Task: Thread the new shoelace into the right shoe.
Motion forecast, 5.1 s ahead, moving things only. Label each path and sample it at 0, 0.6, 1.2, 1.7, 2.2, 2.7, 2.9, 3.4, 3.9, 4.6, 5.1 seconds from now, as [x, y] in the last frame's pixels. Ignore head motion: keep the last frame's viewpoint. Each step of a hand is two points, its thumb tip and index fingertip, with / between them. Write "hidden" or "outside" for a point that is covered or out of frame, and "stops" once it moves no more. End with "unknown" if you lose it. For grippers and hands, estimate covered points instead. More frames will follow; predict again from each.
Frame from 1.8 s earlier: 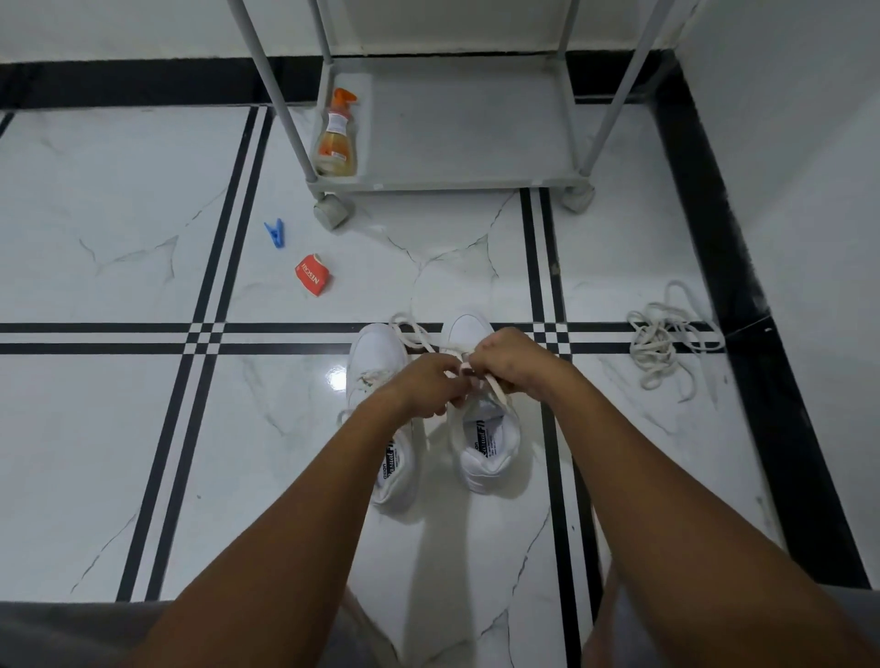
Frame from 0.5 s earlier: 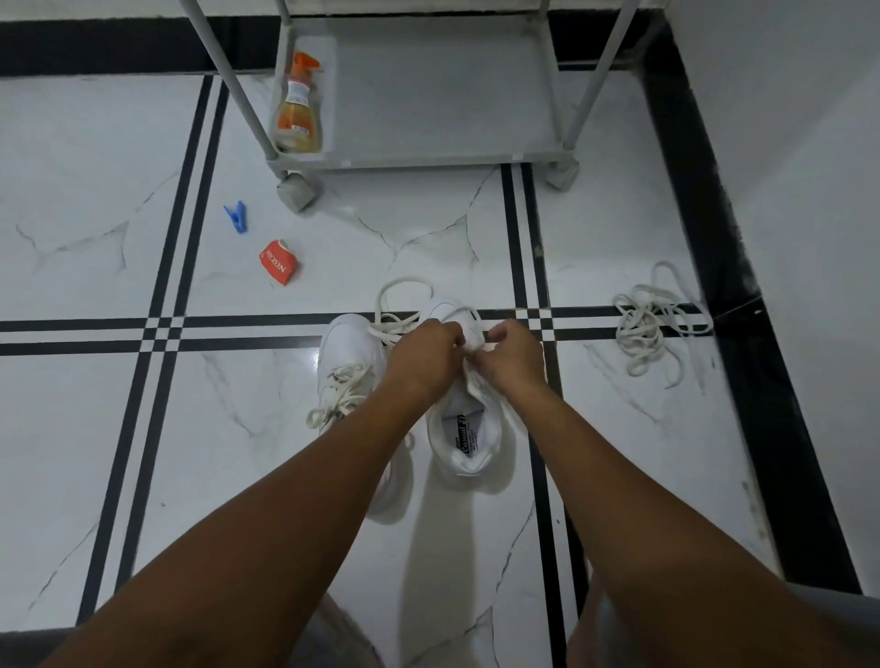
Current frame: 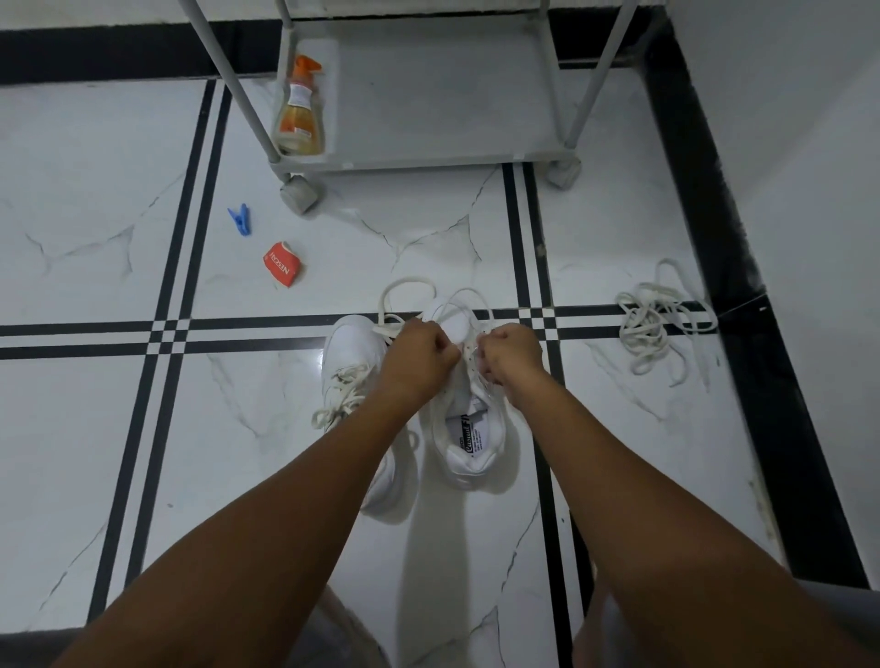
off-white shoelace: [413, 309] [410, 313] [409, 314] [412, 313] [412, 315] [413, 316] [419, 315] [423, 313] [451, 315] [431, 268] [420, 329]
left hand: [448, 351]/[438, 366] [458, 361]/[455, 358] [472, 362]/[457, 355] [470, 363]/[458, 355] [471, 363]/[458, 357] [451, 363]/[462, 349] [466, 359]/[467, 352] [395, 314]/[406, 314] [427, 284]/[438, 307] [406, 215]/[406, 241] [492, 359]/[499, 347]
right hand: [481, 341]/[481, 348] [478, 335]/[476, 330] [474, 337]/[470, 333] [476, 341]/[470, 340] [470, 342]/[480, 362] [486, 356]/[470, 355] [472, 361]/[476, 364] [465, 385]/[483, 374] [467, 382]/[484, 374] [468, 379]/[484, 373] [472, 380]/[482, 385]

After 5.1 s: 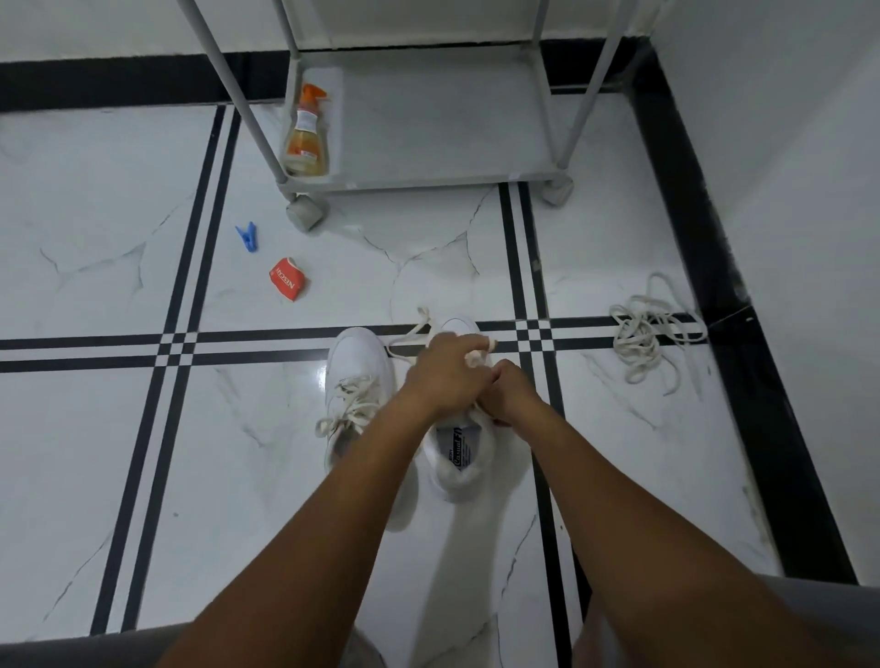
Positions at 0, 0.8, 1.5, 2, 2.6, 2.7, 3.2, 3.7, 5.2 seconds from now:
off-white shoelace: [419, 339] [429, 328] [434, 327] [431, 326] [441, 332] [441, 333] [436, 337] [436, 336] [441, 355]
left hand: [488, 367]/[495, 356] [414, 359]/[414, 381] [435, 363]/[426, 368] [438, 351]/[429, 354] [435, 367]/[440, 370] [439, 365]/[441, 374] [435, 377]/[435, 372] [434, 374]/[441, 368] [432, 370]/[411, 332]
right hand: [469, 388]/[480, 393] [445, 358]/[453, 362] [452, 360]/[450, 359] [460, 363]/[447, 373] [451, 371]/[455, 370] [451, 371]/[456, 371] [457, 377]/[449, 370] [448, 372]/[447, 372] [443, 313]/[444, 340]

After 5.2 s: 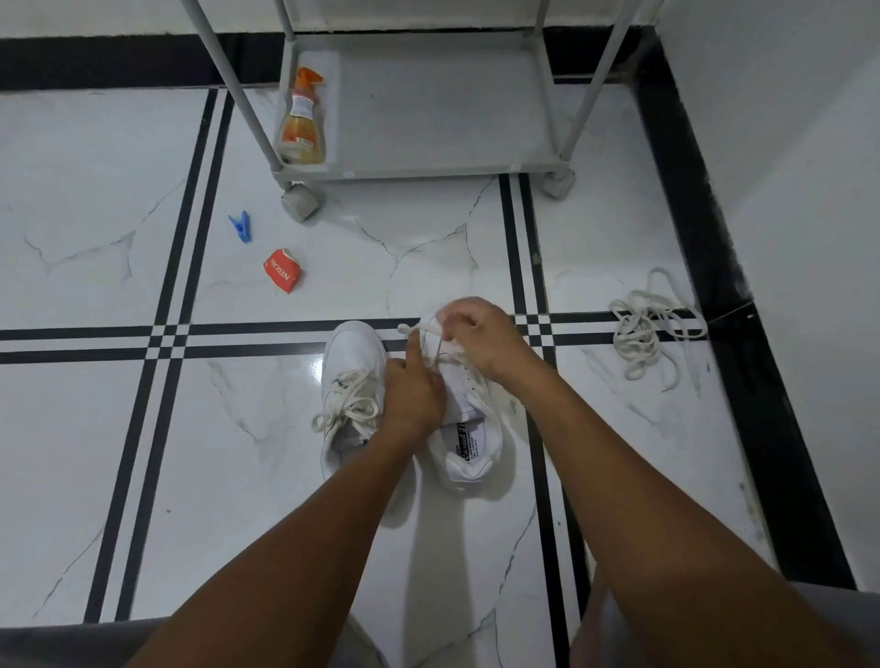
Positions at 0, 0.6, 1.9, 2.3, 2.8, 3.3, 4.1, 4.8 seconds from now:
off-white shoelace: [443, 351] [461, 356] [467, 363] [472, 323] [467, 336] [468, 355] [455, 340] [453, 281]
left hand: [432, 366]/[411, 327] [436, 366]/[428, 327] [440, 364]/[433, 340] [444, 339]/[449, 322] [441, 340]/[446, 349] [401, 299]/[411, 296] [442, 315]/[449, 323] [425, 209]/[435, 211]
right hand: [445, 308]/[446, 337] [450, 308]/[456, 338] [458, 307]/[463, 311] [478, 318]/[476, 288] [469, 333]/[467, 306] [514, 391]/[529, 393] [469, 329]/[459, 314] [440, 209]/[436, 202]

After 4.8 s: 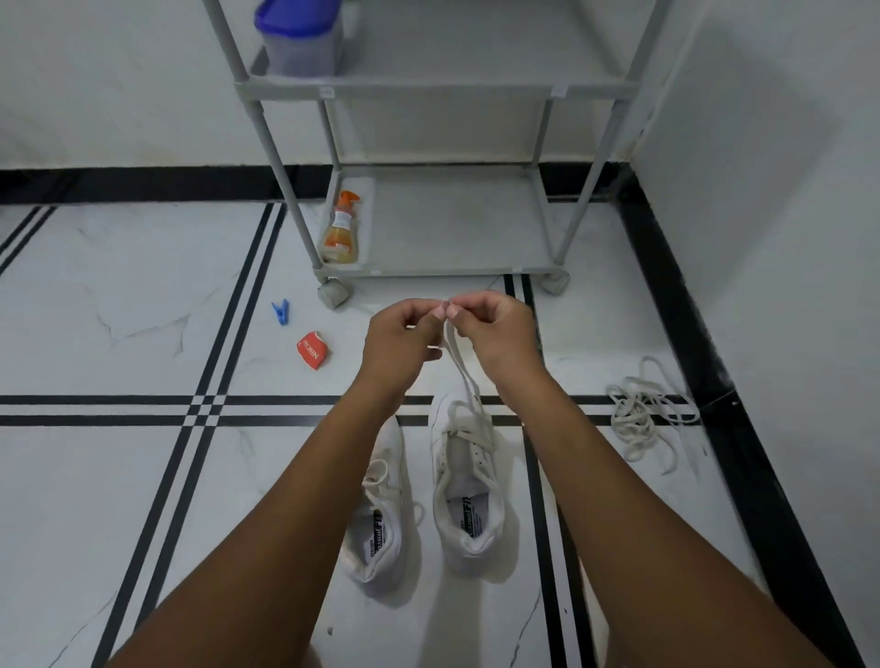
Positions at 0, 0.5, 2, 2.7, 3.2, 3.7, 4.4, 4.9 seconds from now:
white sneaker: [465, 470] [465, 470] [465, 483] [472, 485] [474, 484] [476, 482] stops
off-white shoelace: [461, 365] [451, 328] [444, 433] [442, 435] [446, 427] [450, 428] [452, 414] [456, 429]
left hand: [440, 309]/[448, 310] [433, 173]/[450, 177] [455, 456]/[443, 464] [442, 460]/[458, 461] [446, 453]/[444, 430] [447, 444]/[451, 456] [415, 381]/[420, 384] [440, 388]/[420, 415]
right hand: [452, 309]/[449, 303] [451, 173]/[446, 163] [457, 435]/[453, 446] [467, 443]/[466, 452] [480, 444]/[467, 443] [470, 456]/[476, 437] [481, 461]/[498, 453] [480, 463]/[496, 456]

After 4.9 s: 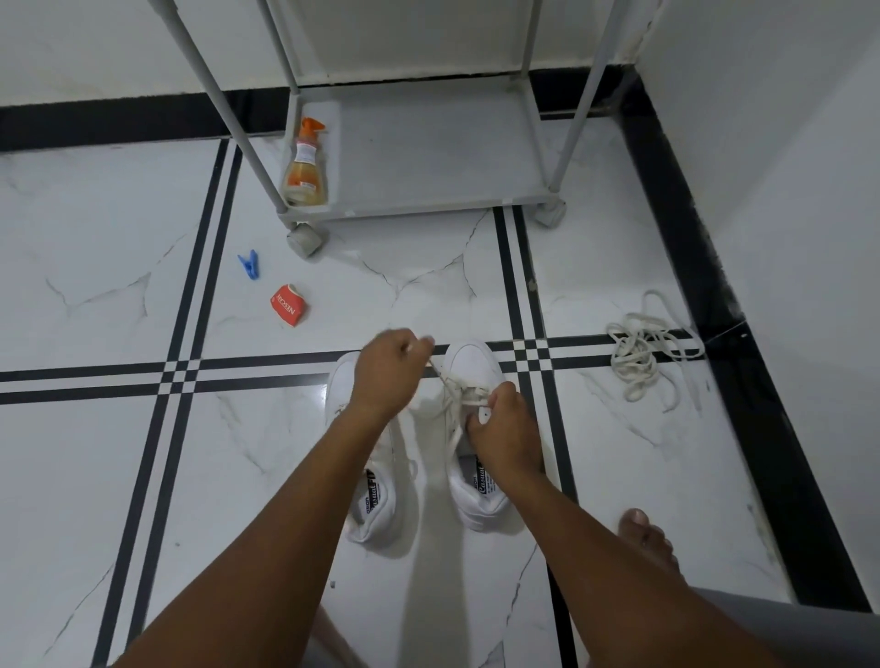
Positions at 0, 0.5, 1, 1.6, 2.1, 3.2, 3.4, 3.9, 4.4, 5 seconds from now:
white sneaker: [476, 435] [476, 437] [475, 434] [461, 439] [455, 438] stops
off-white shoelace: [445, 381] [442, 383] [448, 386] [438, 390] [462, 402] [463, 399] stops
left hand: [425, 338]/[405, 370] [425, 421]/[419, 414] [435, 413]/[439, 406] [416, 375]/[416, 382] [456, 404]/[453, 407] [457, 413]/[466, 412] [459, 408]/[464, 405] [434, 442]/[403, 403] [433, 445]/[421, 418] [432, 442]/[413, 405]
right hand: [474, 413]/[491, 405] [471, 413]/[490, 397] [471, 412]/[491, 398] [470, 408]/[474, 403] [478, 410]/[471, 410] [478, 404]/[469, 399] [475, 405]/[469, 402] [515, 355]/[504, 348] [497, 319]/[493, 341] [486, 355]/[492, 366]

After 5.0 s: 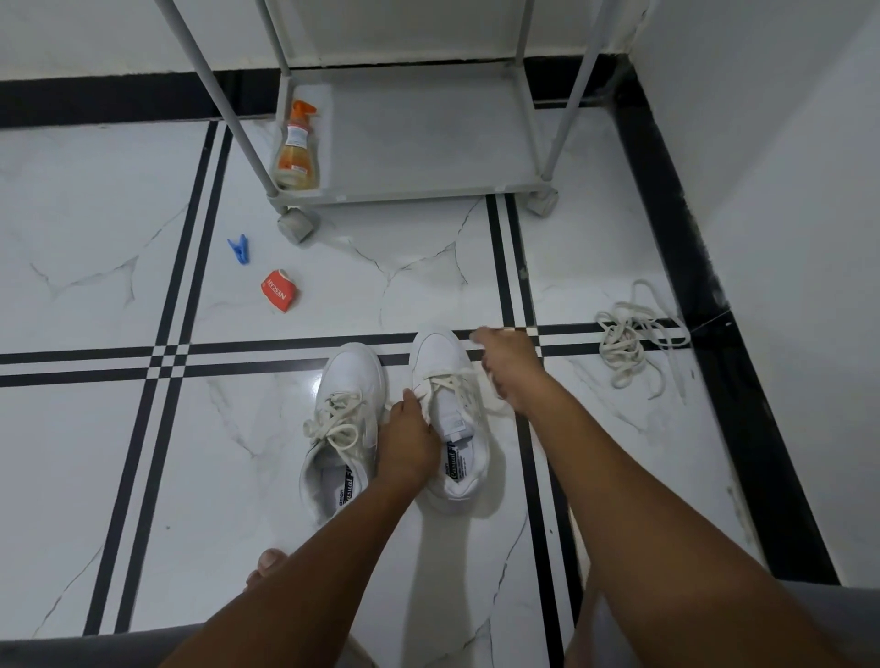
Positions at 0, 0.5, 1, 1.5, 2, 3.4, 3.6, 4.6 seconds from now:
off-white shoelace: [447, 381] [428, 379] [417, 365] [437, 363] [431, 367] [463, 391] [469, 394] [464, 400]
left hand: [422, 427]/[404, 391] [389, 377]/[399, 368] [388, 326]/[396, 334] [416, 341]/[425, 342] [408, 341]/[416, 344] [451, 383]/[445, 395] [455, 392]/[449, 400] [455, 404]/[450, 384]
right hand: [476, 340]/[482, 351] [463, 364]/[482, 360] [434, 359]/[419, 369] [458, 347]/[459, 351] [460, 357]/[453, 366] [479, 406]/[467, 398] [483, 411]/[467, 399] [469, 395]/[461, 406]

